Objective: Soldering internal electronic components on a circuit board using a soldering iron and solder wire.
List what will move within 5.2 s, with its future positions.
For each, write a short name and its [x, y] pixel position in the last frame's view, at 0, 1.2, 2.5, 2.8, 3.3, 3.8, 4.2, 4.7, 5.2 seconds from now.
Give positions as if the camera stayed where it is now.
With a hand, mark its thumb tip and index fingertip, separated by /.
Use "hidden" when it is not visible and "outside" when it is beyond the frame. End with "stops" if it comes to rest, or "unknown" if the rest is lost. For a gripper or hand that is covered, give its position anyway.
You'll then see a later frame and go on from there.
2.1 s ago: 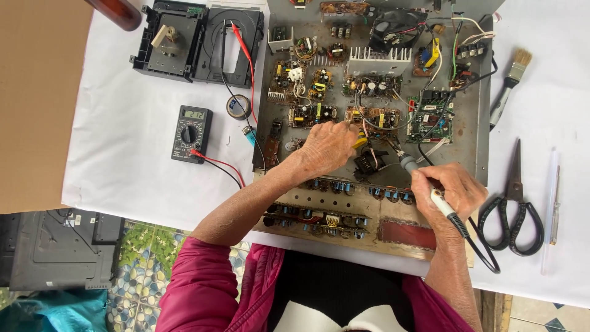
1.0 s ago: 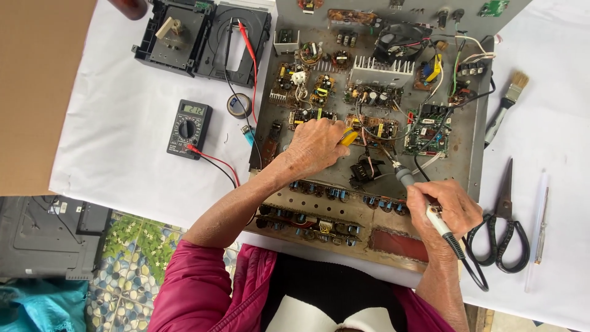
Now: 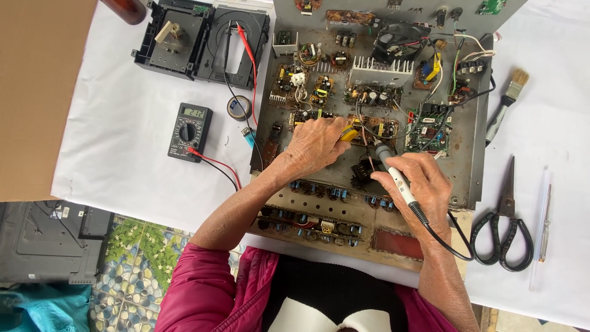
yellow solder wire spool: [348, 133] [346, 123] [345, 121] [345, 119] [345, 120] [344, 121] [348, 124] [340, 134] [337, 134]
left hand: [347, 145]/[339, 127] [344, 136]/[336, 124] [344, 132]/[335, 123] [344, 132]/[334, 123] [341, 129]/[334, 122] [342, 129]/[334, 121] [344, 133]/[336, 125] [333, 143]/[327, 130] [334, 144]/[326, 130]
right hand: [376, 170]/[388, 157] [373, 169]/[387, 164] stops

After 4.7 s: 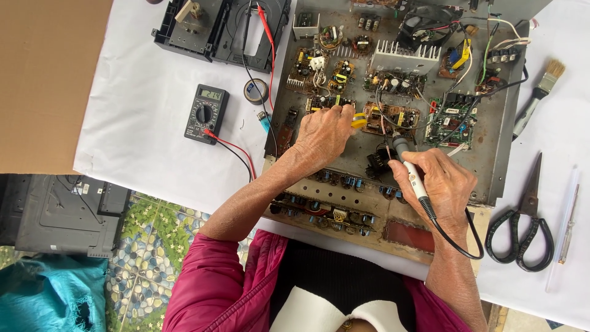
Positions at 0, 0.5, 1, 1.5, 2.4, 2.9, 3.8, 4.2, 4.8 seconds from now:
white and grey soldering iron: [410, 168] [413, 169] [449, 195] [454, 194] [450, 192] [447, 192] [459, 193] [454, 190] [452, 192]
yellow solder wire spool: [359, 121] [356, 121] [359, 146] [358, 154] [364, 166] [361, 158] hidden hidden hidden
left hand: [351, 130]/[346, 116] [352, 130]/[345, 116] [354, 152]/[349, 140] [348, 154]/[346, 149] [360, 166]/[357, 156] [350, 156]/[350, 150] [309, 304]/[317, 310] [310, 281]/[320, 288] [294, 189]/[302, 195]
right hand: [390, 160]/[403, 156] [392, 159]/[405, 156] [440, 168]/[440, 182] [447, 170]/[443, 183] [440, 168]/[445, 185] [438, 167]/[445, 186] [450, 168]/[448, 183] [445, 162]/[441, 177] [442, 162]/[438, 178]

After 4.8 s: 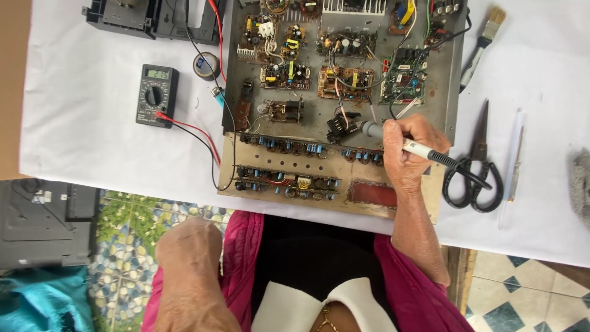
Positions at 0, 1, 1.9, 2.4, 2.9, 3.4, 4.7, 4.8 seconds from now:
white and grey soldering iron: [405, 144] [403, 142] [401, 146] [398, 142] [392, 142] stops
yellow solder wire spool: hidden hidden [363, 95] [373, 109] [366, 103] [358, 105] stops
left hand: [255, 161]/[264, 167] [290, 222]/[314, 225] [360, 98]/[364, 92] [377, 110]/[375, 103] [371, 101]/[367, 105] [365, 105]/[356, 108] [363, 114]/[368, 105] [362, 113]/[367, 105]
right hand: [392, 116]/[391, 132] [391, 117]/[392, 134] [385, 119]/[389, 119] [381, 115]/[390, 113] [380, 118]/[389, 126] [373, 120]/[380, 125] stops

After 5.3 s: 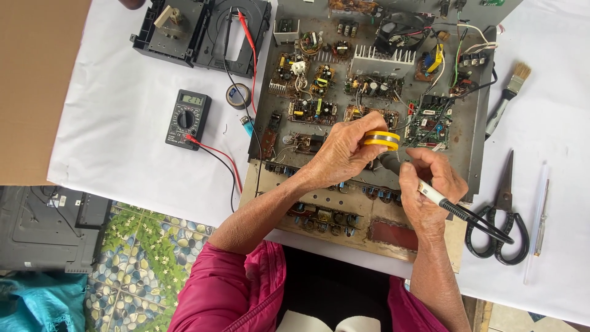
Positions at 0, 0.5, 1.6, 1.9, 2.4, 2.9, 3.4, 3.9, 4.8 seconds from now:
white and grey soldering iron: [419, 184] [427, 184] [431, 191] [427, 193] [439, 190] [435, 193] [448, 190] [529, 191] [478, 162]
yellow solder wire spool: [380, 141] [384, 139] [387, 160] [385, 165] [406, 153] [405, 150] [440, 124] [424, 112] [428, 116]
left hand: [385, 146]/[386, 138] [391, 147]/[388, 143] [391, 167]/[390, 165] [387, 171]/[388, 166] [402, 163]/[406, 152] [403, 155]/[407, 146] [430, 123]/[434, 120] [411, 111]/[417, 111] [401, 120]/[419, 103]
right hand: [408, 158]/[412, 153] [415, 157]/[449, 133] [402, 162]/[412, 159] [401, 164]/[409, 166] [421, 162]/[432, 166] [413, 161]/[426, 165] [436, 163]/[434, 163] [521, 168]/[507, 171] [463, 153]/[471, 148]

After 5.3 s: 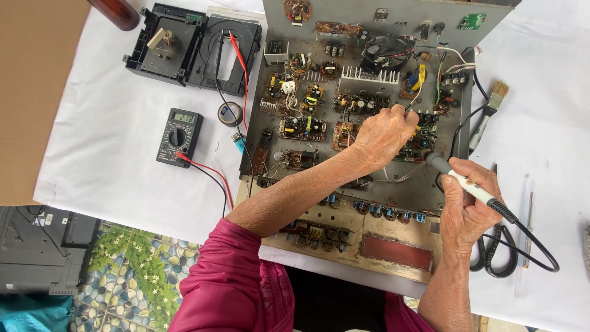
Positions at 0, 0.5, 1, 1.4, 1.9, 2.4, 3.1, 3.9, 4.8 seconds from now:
left hand: [390, 135]/[403, 122] [389, 136]/[402, 123] [406, 135]/[403, 127] [390, 137]/[403, 129] [390, 139]/[402, 131] [392, 139]/[403, 131] [389, 140]/[403, 131] [393, 138]/[404, 130] [394, 139]/[404, 131]
right hand: [448, 172]/[456, 166] [446, 173]/[454, 167] [452, 174]/[459, 169] [454, 174]/[459, 171] [451, 172]/[457, 170] [450, 172]/[455, 168] [453, 172]/[458, 171] [461, 176]/[467, 177] [457, 172]/[460, 173]

